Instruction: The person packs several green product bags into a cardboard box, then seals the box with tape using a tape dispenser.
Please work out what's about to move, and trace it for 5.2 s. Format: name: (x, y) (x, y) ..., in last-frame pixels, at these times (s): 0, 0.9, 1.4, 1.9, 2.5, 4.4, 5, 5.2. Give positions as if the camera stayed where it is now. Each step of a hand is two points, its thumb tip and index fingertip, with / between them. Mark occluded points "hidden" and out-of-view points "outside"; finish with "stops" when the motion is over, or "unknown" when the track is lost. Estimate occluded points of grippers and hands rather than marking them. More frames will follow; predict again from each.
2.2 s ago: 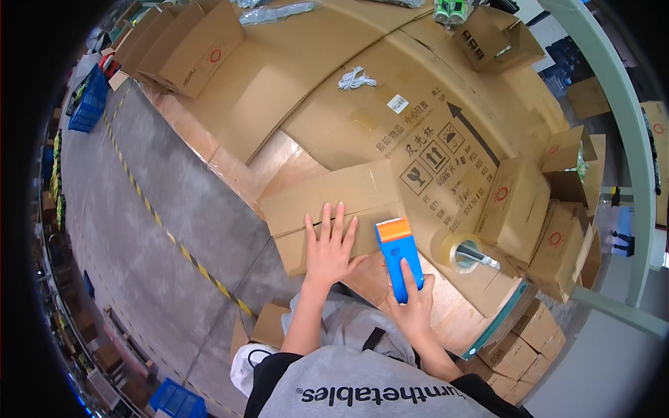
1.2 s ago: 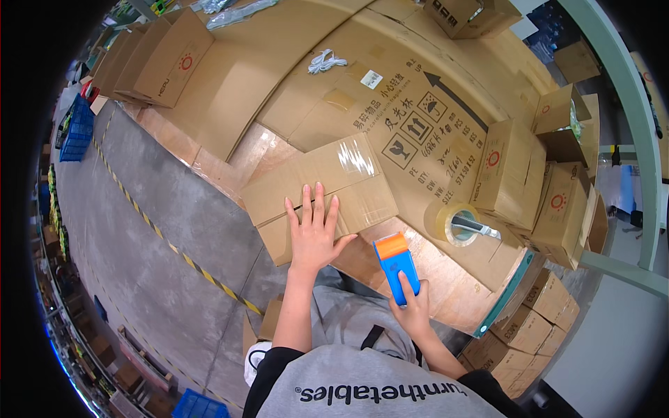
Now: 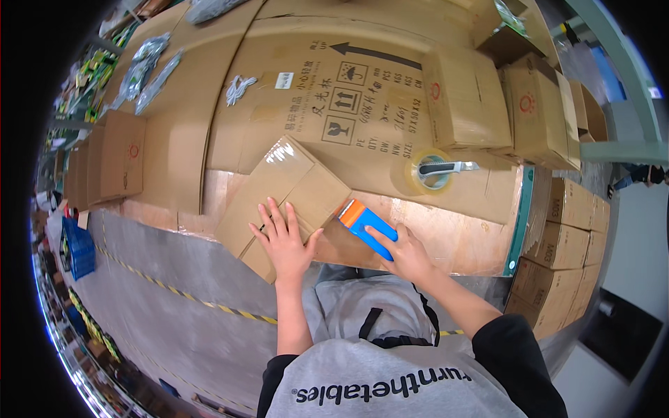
taped brown cardboard box: (282, 206) (283, 207) (281, 204) (278, 208) (275, 206) (296, 197) stops
blue and orange tape dispenser: (368, 227) (357, 217) (392, 188) (433, 225) (429, 242) (309, 318) (311, 322) (305, 319)
left hand: (322, 230)/(290, 202) (320, 226)/(290, 200) (321, 226)/(289, 201) (344, 206)/(342, 169) (327, 179)/(307, 153) (250, 329)/(248, 288) (257, 318)/(264, 295) (259, 303)/(267, 287)
right hand: (385, 258)/(371, 228) (368, 235)/(357, 213) (393, 207)/(393, 195) (436, 251)/(442, 217) (434, 269)/(439, 237) (316, 324)/(325, 307) (321, 328)/(332, 318) (328, 329)/(326, 315)

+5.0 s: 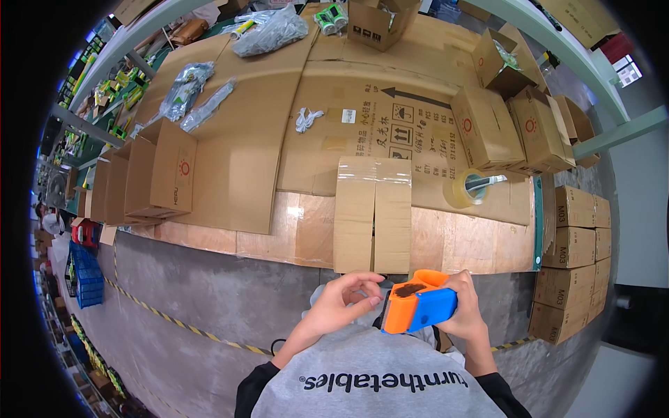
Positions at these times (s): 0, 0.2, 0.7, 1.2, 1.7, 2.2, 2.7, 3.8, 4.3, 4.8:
blue and orange tape dispenser: (419, 304) (414, 302) (370, 300) (402, 297) (354, 267) (355, 270) (358, 270) (429, 268) (433, 257) (433, 271)
left hand: (379, 303)/(384, 280) (375, 291)/(381, 276) (323, 289)/(323, 288) (303, 277)/(301, 276) (342, 252)/(343, 250) (356, 257)/(353, 250) (366, 281)/(340, 247) (348, 281)/(344, 233) (424, 306)/(424, 299) (408, 264)/(401, 256)
right hand: (425, 311)/(442, 291) (431, 310)/(437, 289) (400, 316)/(398, 290) (434, 316)/(421, 281) (385, 294)/(356, 257) (385, 298)/(355, 259) (388, 295)/(363, 259) (460, 284)/(438, 264) (461, 275)/(441, 247) (463, 288)/(447, 262)

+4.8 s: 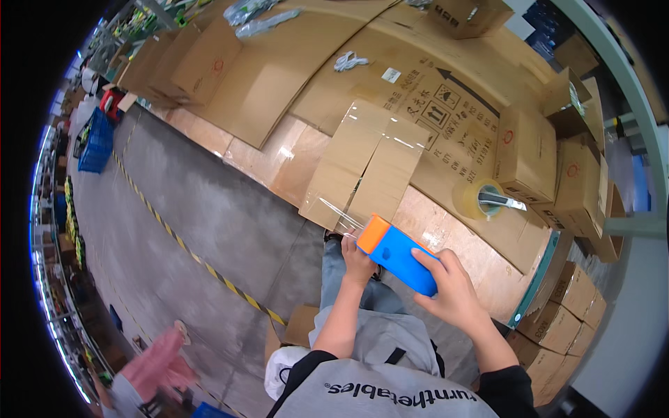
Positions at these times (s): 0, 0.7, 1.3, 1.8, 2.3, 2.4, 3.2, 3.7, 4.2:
blue and orange tape dispenser: (398, 254) (417, 256) (418, 260) (417, 263) (414, 261) (413, 260) (407, 256) (416, 255) (427, 259)
left hand: (383, 243)/(380, 230) (379, 251)/(372, 244) (369, 252)/(369, 248) (374, 252)/(369, 245) (373, 252)/(354, 241) (375, 253)/(354, 238) (370, 251)/(375, 215) stops
right hand: (424, 293)/(418, 250) (439, 286)/(433, 252) (435, 285)/(431, 257) (432, 286)/(430, 261) (425, 284)/(426, 259) (425, 282)/(426, 256) (420, 281)/(425, 255) (431, 282)/(427, 258) (439, 283)/(436, 261)

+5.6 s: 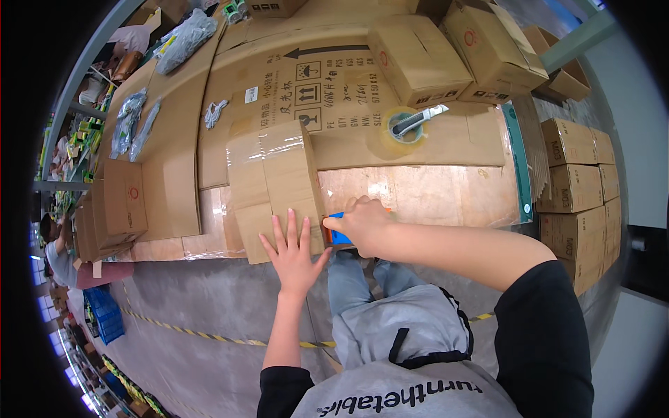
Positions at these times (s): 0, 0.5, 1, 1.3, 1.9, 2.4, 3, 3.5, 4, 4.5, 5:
taped brown cardboard box: (275, 189) (274, 191) (274, 193) (277, 193) (276, 191) (293, 202) (284, 208) stops
blue and orange tape dispenser: (341, 229) (340, 227) (366, 180) (419, 222) (363, 97) (367, 161) (332, 218) (273, 238) (293, 257) (309, 254) (318, 249)
right hand: (367, 242)/(337, 224) (352, 242)/(333, 225) (389, 200)/(374, 174) (442, 239)/(435, 209) (381, 116)/(370, 105) (372, 180)/(369, 164) (342, 247)/(354, 207) (287, 283)/(282, 216) (312, 292)/(297, 231) (327, 285)/(318, 227) (337, 273)/(329, 219)

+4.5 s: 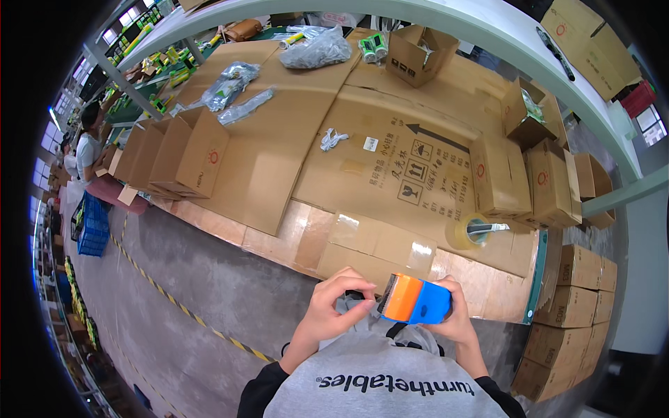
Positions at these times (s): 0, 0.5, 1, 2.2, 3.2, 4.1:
blue and orange tape dispenser: (416, 300) (421, 298) (416, 300) (352, 289) (349, 256) (340, 252)
left hand: (372, 302)/(375, 284) (368, 289)/(373, 277) (379, 282)/(382, 278) (303, 256)/(301, 257) (339, 246)/(340, 253) (343, 273)/(331, 234)
right hand: (416, 324)/(433, 285) (424, 318)/(441, 283) (430, 317)/(439, 286) (371, 322)/(372, 278) (369, 293)/(358, 238) (357, 287)/(346, 235)

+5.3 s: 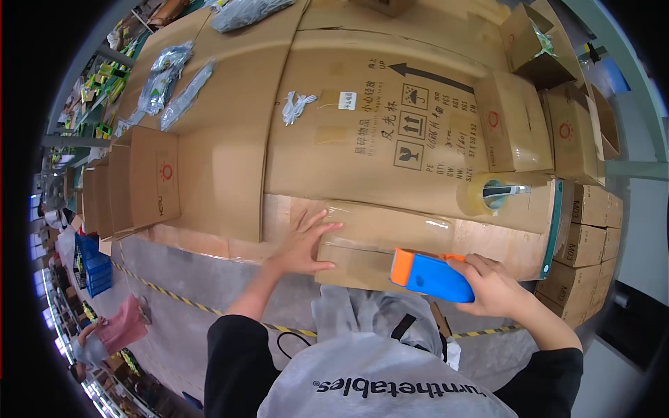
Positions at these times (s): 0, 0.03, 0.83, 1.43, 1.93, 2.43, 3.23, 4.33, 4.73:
taped brown cardboard box: (382, 248) (383, 247) (377, 250) (385, 250) (382, 249) (380, 248) (379, 247) (366, 246) (366, 246)
blue and orange tape dispenser: (432, 275) (438, 276) (479, 266) (456, 254) (461, 256) (457, 256) (531, 229) (518, 248) (518, 248)
left hand: (335, 268)/(341, 225) (334, 268)/(339, 226) (325, 269)/(328, 225) (434, 264)/(431, 234) unknown
right hand: (458, 302)/(449, 262) (466, 302)/(458, 262) (495, 281)/(494, 256) (474, 269)/(470, 244) (476, 272)/(472, 247) (472, 266)/(468, 248) (516, 249)/(539, 226) (429, 243)/(427, 220) (427, 246)/(426, 224)

